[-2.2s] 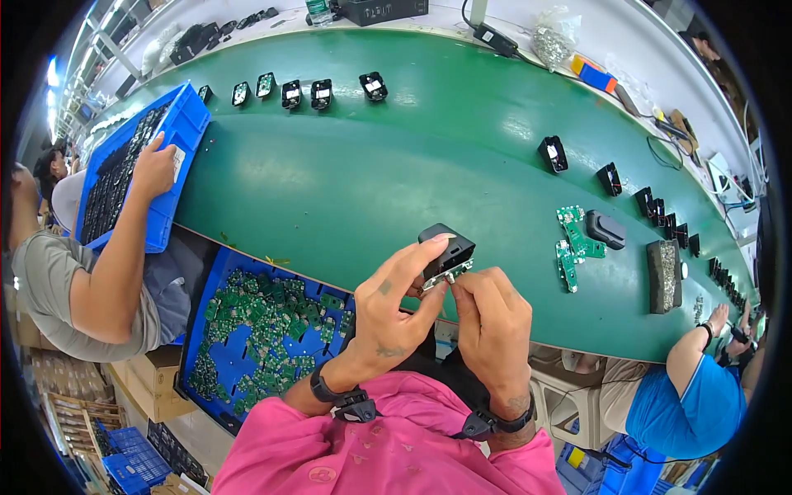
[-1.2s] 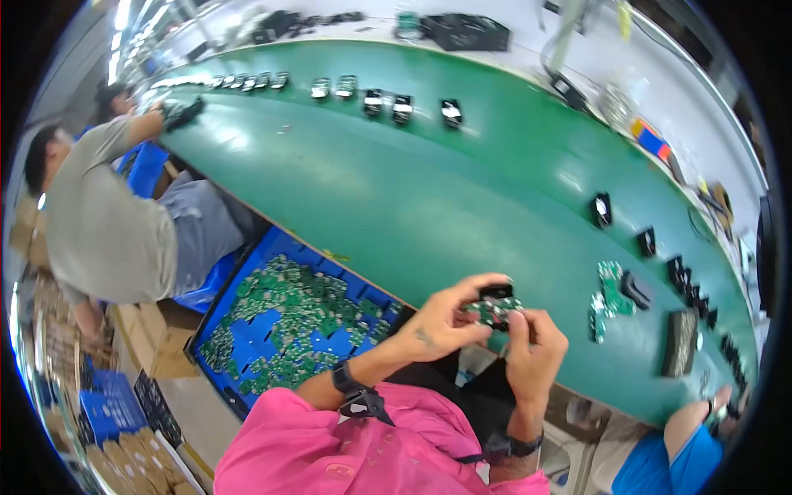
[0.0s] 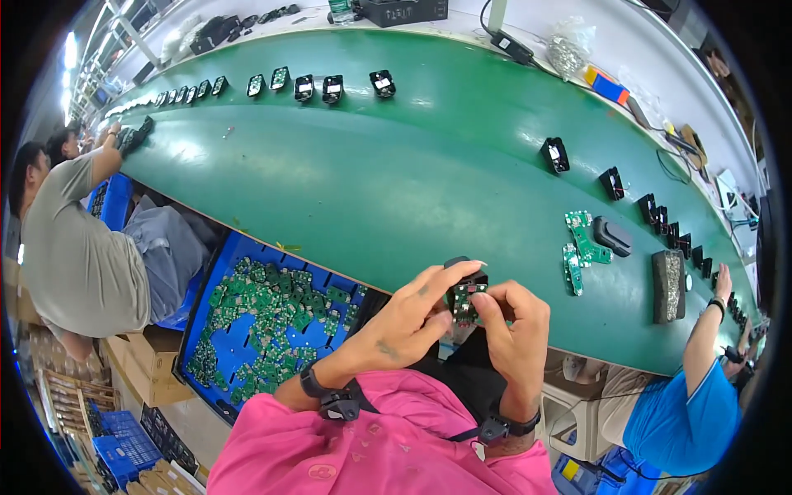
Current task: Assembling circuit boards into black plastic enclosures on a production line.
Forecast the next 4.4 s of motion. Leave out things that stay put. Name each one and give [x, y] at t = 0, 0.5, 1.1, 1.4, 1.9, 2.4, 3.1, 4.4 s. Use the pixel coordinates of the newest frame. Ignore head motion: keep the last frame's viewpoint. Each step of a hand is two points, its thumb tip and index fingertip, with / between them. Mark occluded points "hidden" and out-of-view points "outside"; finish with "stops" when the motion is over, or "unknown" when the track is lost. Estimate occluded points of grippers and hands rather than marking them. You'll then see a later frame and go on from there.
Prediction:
black plastic enclosure: [465, 285] [466, 287] [470, 285] [471, 283] [472, 237] [440, 103] [421, 94] [421, 94]
green circuit board: [467, 301] [466, 292] [470, 290] [471, 285] [472, 237] [440, 102] [421, 92] [421, 92]
black plastic enclosure: [333, 89] [333, 89] [333, 89] [333, 89] [333, 89] [333, 89] [391, 118] [493, 256]
green circuit board: [573, 273] [573, 273] [573, 273] [573, 273] [573, 273] [573, 273] [573, 273] [505, 273]
left hand: [441, 310]/[471, 258] [456, 295]/[469, 263] [460, 286]/[467, 265] [463, 280]/[471, 258] [463, 225]/[468, 211] [422, 94]/[425, 75] [372, 141]/[386, 96] [455, 286]/[463, 270]
right hand: [477, 298]/[484, 304] [475, 290]/[486, 301] [482, 288]/[486, 268] [479, 284]/[484, 263] [475, 244]/[487, 220] [466, 258]/[474, 252] [483, 270]/[489, 266] [527, 276]/[522, 290]

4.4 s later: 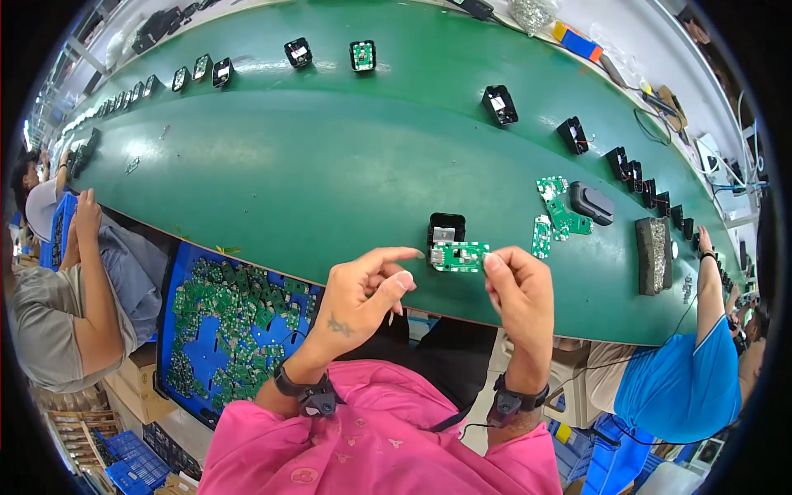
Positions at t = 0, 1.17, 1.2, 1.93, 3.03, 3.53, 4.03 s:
black plastic enclosure: [445, 235] [440, 248] [441, 250] [445, 246] [455, 246] [445, 246] [440, 266]
green circuit board: [460, 256] [430, 261] [430, 263] [446, 275] [455, 277] [450, 271] [433, 289]
left hand: [402, 276]/[412, 254] [442, 270]/[451, 222] [443, 271]/[452, 224] [430, 281]/[450, 232] [439, 284]/[464, 238] [441, 285]/[442, 220] [444, 311]/[443, 246]
right hand: [489, 255]/[484, 271] [448, 256]/[453, 249] [446, 257]/[451, 250] [457, 287]/[460, 284] [465, 294]/[466, 286] [476, 273]/[479, 273] [458, 295]/[456, 292]

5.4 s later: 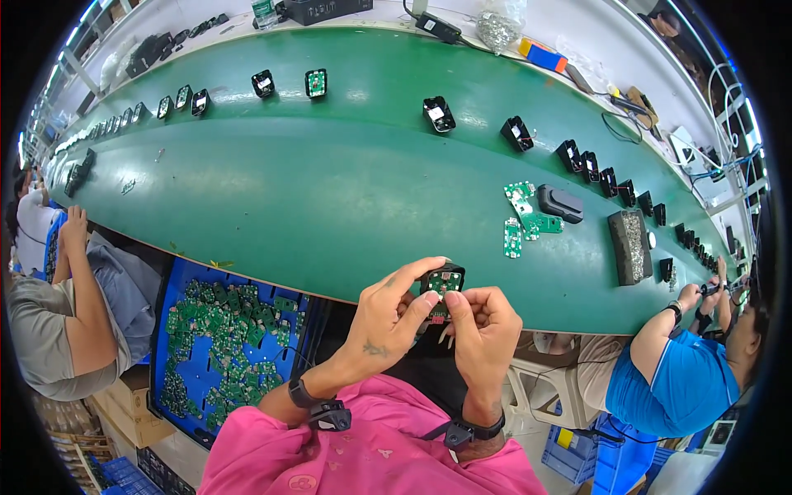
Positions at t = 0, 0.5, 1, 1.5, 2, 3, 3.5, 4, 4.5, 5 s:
black plastic enclosure: [443, 283] [443, 283] [436, 276] [367, 117] [344, 74] stops
green circuit board: [443, 292] [443, 286] [436, 275] [364, 116] [344, 72] stops
black plastic enclosure: [200, 103] [200, 103] [200, 103] [200, 103] [200, 103] [393, 240] [398, 243] [405, 241] [411, 243] [418, 253]
green circuit board: [512, 238] [512, 238] [512, 238] [512, 238] [512, 238] [470, 245] [406, 247] [403, 246] [401, 246] [403, 262]
left hand: [430, 298]/[436, 260] [428, 282]/[432, 255] [422, 279]/[427, 253] [360, 120]/[361, 105] [266, 77]/[255, 60] [404, 269]/[374, 250] [403, 270]/[379, 253] [396, 272]/[380, 236] [402, 260]/[405, 223] [415, 275]/[415, 239]
right hand: [452, 294]/[456, 300] [456, 281]/[457, 274] [441, 277]/[447, 248] [412, 249]/[432, 225] [421, 265]/[427, 258] [475, 263]/[483, 249] [414, 267]/[421, 246] [414, 259]/[427, 235] [416, 262]/[432, 230] [421, 261]/[418, 255]

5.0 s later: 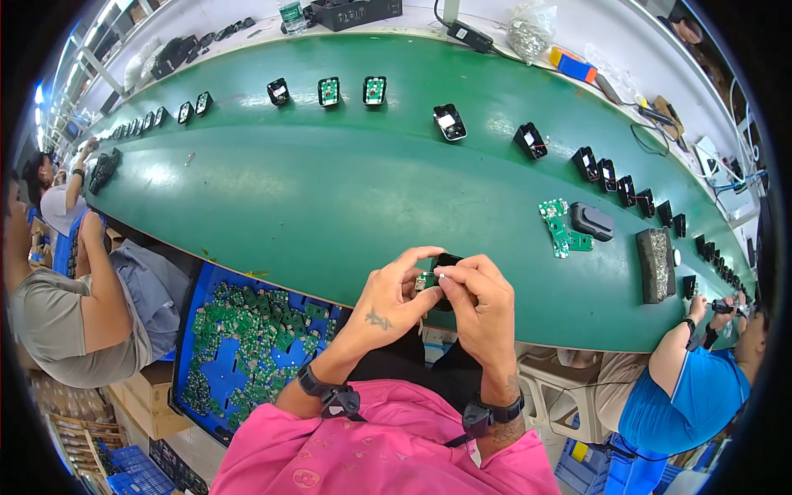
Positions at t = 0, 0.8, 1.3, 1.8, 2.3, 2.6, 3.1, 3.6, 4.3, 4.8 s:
black plastic enclosure: [443, 269] [445, 252] [452, 257] [458, 263] [444, 273] [442, 270] [471, 310] stops
green circuit board: [428, 281] [441, 278] [446, 283] [456, 289] [443, 285] [445, 302] [473, 326] [465, 348] [475, 316] [471, 306]
left hand: [439, 291]/[441, 255] [432, 286]/[429, 238] [434, 292]/[437, 241] [433, 294]/[454, 256] [440, 292]/[445, 246] [432, 266]/[448, 248] [465, 326]/[484, 271] [455, 319]/[469, 267] [457, 312]/[468, 277] [455, 300]/[459, 270]
right hand: [446, 278]/[443, 272] [452, 290]/[455, 291] [457, 296]/[459, 295] [459, 296]/[460, 291] [460, 293]/[466, 294] [462, 311]/[470, 315] [497, 305]/[489, 320] [470, 345]/[474, 342] [482, 313]/[489, 324] [477, 294]/[479, 266]

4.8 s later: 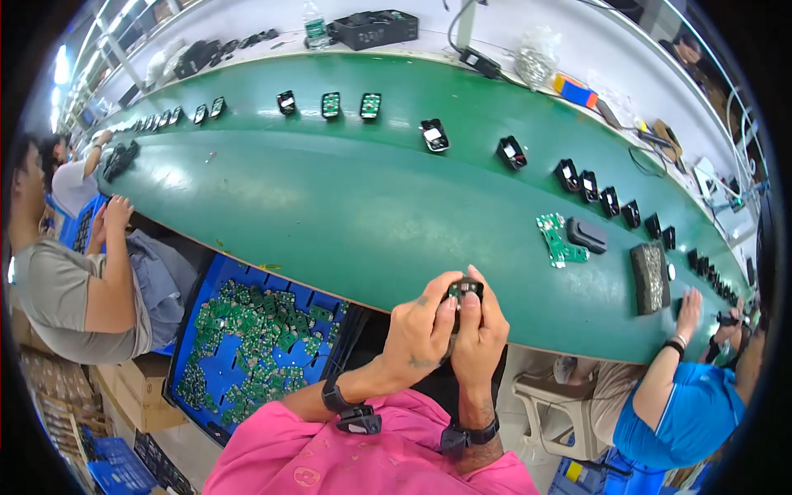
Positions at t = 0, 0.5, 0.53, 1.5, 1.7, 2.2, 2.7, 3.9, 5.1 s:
black plastic enclosure: [464, 298] [252, 133] [254, 129] [260, 114] stops
green circuit board: [463, 298] [252, 132] [254, 128] [259, 113] stops
black plastic enclosure: [287, 103] [287, 103] [287, 103] [337, 139] [440, 264] [457, 261] [457, 261] [470, 264] [492, 272]
green circuit board: [556, 247] [556, 247] [556, 247] [556, 247] [566, 248] [460, 304] [455, 280] [461, 274] [486, 294]
left hand: [450, 295]/[454, 269] [248, 131]/[249, 131] [248, 127]/[249, 128] [336, 162]/[332, 119] [425, 296]/[445, 237] [435, 311]/[439, 315] [402, 283]/[407, 277] [453, 282]/[461, 251] [461, 303]/[489, 271]
right hand: [469, 291]/[473, 267] [420, 301]/[427, 286] [420, 302]/[427, 287] [555, 272]/[571, 262] [563, 266]/[572, 263] [475, 315]/[474, 306] [472, 288]/[469, 288] [480, 279]/[485, 276] [484, 306]/[484, 304]

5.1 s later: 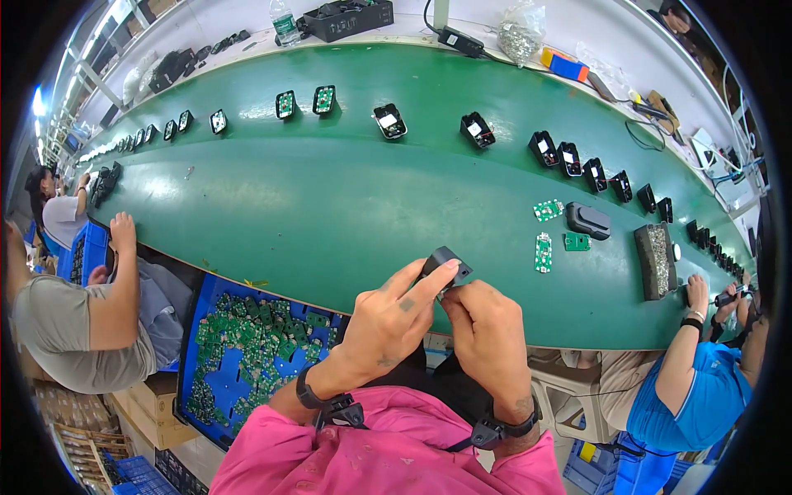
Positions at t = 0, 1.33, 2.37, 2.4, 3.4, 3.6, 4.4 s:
black plastic enclosure: [447, 267] [449, 294] [468, 334] [468, 339] [480, 339] [475, 332] [472, 320]
green circuit board: [445, 292] [446, 312] [479, 346] [481, 347] [466, 353] [475, 342] [467, 321]
left hand: [426, 301]/[451, 263] [430, 295]/[445, 265] [459, 366]/[486, 304] [461, 368]/[488, 305] [451, 348]/[475, 308] [452, 350]/[471, 306] [455, 320]/[461, 294]
right hand: [451, 302]/[451, 300] [461, 308]/[468, 310] [497, 329]/[498, 348] [501, 331]/[499, 349] [474, 349]/[475, 352] [481, 338]/[481, 345] [476, 315]/[481, 289]

